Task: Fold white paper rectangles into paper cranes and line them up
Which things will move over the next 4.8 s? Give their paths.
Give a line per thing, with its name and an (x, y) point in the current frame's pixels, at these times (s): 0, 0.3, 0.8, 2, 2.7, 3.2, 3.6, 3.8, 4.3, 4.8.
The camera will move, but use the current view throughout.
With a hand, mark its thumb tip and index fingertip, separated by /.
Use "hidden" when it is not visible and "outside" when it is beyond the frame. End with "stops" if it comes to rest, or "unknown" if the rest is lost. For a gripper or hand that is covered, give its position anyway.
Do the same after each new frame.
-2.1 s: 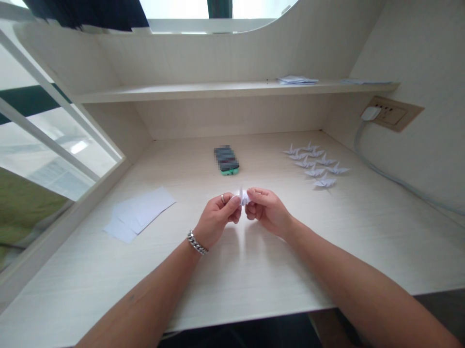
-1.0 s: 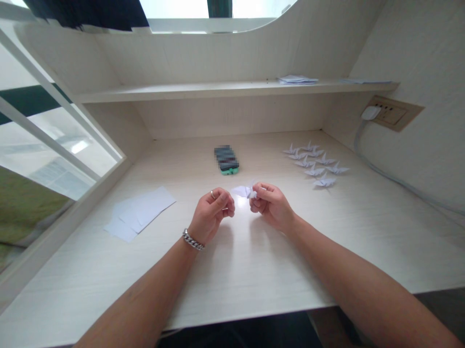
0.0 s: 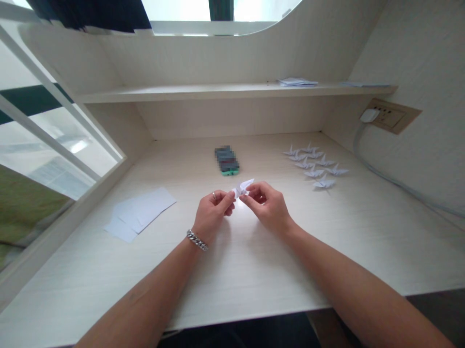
white paper crane: (242, 189) (245, 189) (254, 184) (304, 159) (352, 174) (343, 175) (342, 175) (347, 180) stops
left hand: (237, 194)/(233, 203) (241, 199)/(238, 205) (240, 200)/(236, 209) (232, 191)/(229, 200) (234, 191)/(229, 196) (236, 193)/(230, 198) (236, 194)/(231, 199) (235, 194)/(230, 201) (226, 204)/(225, 211) (137, 215)/(139, 213)
right hand: (243, 196)/(247, 195) (250, 190)/(252, 196) (258, 183)/(260, 188) (306, 162)/(306, 167) (357, 177)/(356, 179) (349, 176)/(348, 179) (348, 178)/(348, 179) (351, 182)/(350, 183) (264, 198)/(267, 207) (242, 195)/(248, 207)

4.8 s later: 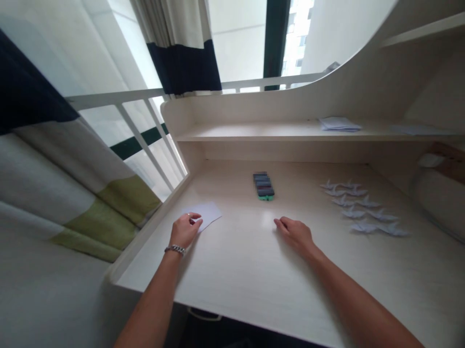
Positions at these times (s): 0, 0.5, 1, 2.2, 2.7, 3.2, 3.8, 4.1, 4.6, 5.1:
white paper sheet: (206, 215) (207, 217) (208, 216) (271, 236) (278, 247) (276, 245) stops
left hand: (201, 220)/(200, 218) (202, 219)/(194, 213) (200, 213)/(196, 207) (246, 243)/(247, 232) (266, 257)/(274, 258) (266, 248)/(268, 249) (265, 237)/(258, 232) (264, 238)/(257, 234) stops
right hand: (277, 220)/(280, 231) (278, 225)/(280, 233) (277, 225)/(279, 233) (282, 229)/(286, 228) (291, 266)/(290, 250) (291, 250)/(286, 249) (287, 239)/(290, 239) (287, 239)/(290, 243) stops

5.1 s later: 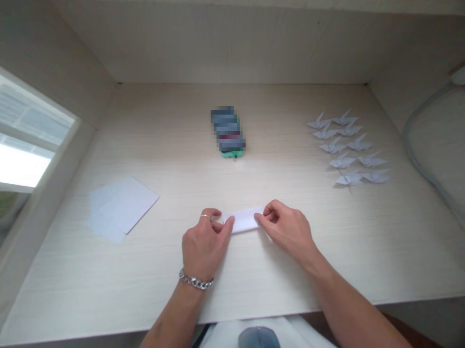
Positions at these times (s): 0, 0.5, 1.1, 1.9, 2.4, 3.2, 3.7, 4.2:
right hand: (260, 216)/(265, 219) (260, 214)/(265, 218) (261, 215)/(265, 219) (261, 214)/(266, 218) (261, 214)/(265, 218) (261, 215)/(265, 219) (262, 214)/(265, 215) (239, 244)/(236, 226)

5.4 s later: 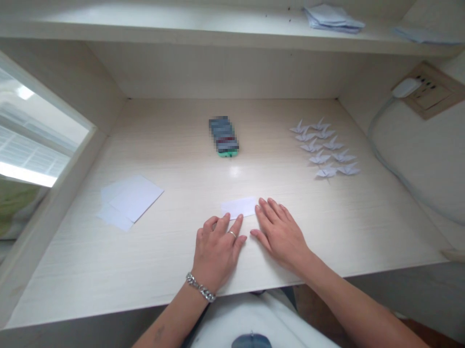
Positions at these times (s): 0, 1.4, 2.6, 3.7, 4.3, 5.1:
white paper sheet: (239, 208) (248, 208) (244, 203) (240, 208) (244, 212) (244, 212)
left hand: (241, 237)/(242, 218) (236, 220)/(236, 227) (236, 197)/(230, 198) (243, 187)/(236, 193) (243, 190)/(239, 198) (240, 189)/(237, 203)
right hand: (254, 231)/(256, 207) (261, 227)/(257, 215) (255, 196)/(257, 205) (242, 189)/(243, 190) (244, 188)/(243, 192) (243, 189)/(244, 195)

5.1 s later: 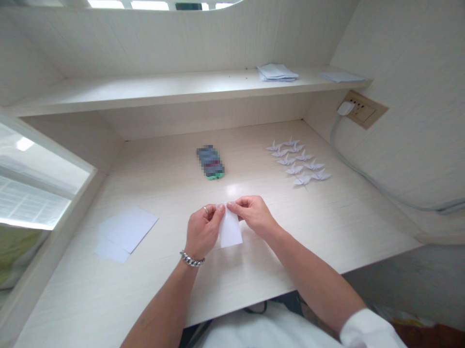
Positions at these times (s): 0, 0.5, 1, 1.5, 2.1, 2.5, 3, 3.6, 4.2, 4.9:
white paper sheet: (230, 227) (230, 225) (232, 225) (231, 226) (229, 227) (227, 227) (228, 225) (234, 217) (237, 210) (230, 219)
left hand: (225, 207)/(225, 220) (225, 206)/(224, 218) (228, 208)/(227, 218) (227, 207)/(225, 219) (225, 207)/(225, 218) (218, 203)/(217, 220) (222, 204)/(219, 220) (230, 208)/(224, 225) (232, 211)/(224, 232) (222, 208)/(217, 220)
right hand: (226, 206)/(230, 211) (226, 206)/(227, 210) (227, 206)/(232, 213) (226, 207)/(232, 212) (226, 206)/(231, 212) (224, 207)/(227, 213) (226, 206)/(228, 211) (233, 198)/(235, 207) (239, 193)/(242, 201) (226, 212)/(230, 218)

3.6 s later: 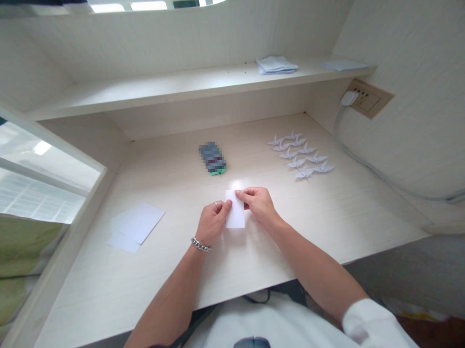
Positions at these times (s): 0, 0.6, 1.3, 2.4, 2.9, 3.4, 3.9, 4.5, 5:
white paper sheet: (235, 210) (238, 203) (232, 212) (229, 217) (232, 213) (230, 214) (230, 213) (230, 202) (230, 208)
left hand: (232, 201)/(227, 218) (234, 203)/(226, 223) (224, 201)/(220, 213) (221, 199)/(222, 205) (228, 202)/(227, 205) (228, 203)/(227, 207) (226, 203)/(226, 207) (228, 203)/(226, 205) (221, 201)/(220, 203)
right hand: (234, 191)/(237, 200) (240, 186)/(243, 194) (227, 204)/(231, 211) (228, 200)/(233, 206) (234, 193)/(236, 201) (237, 192)/(237, 200) (238, 186)/(238, 197) (239, 191)/(240, 195) (235, 200)/(238, 204)

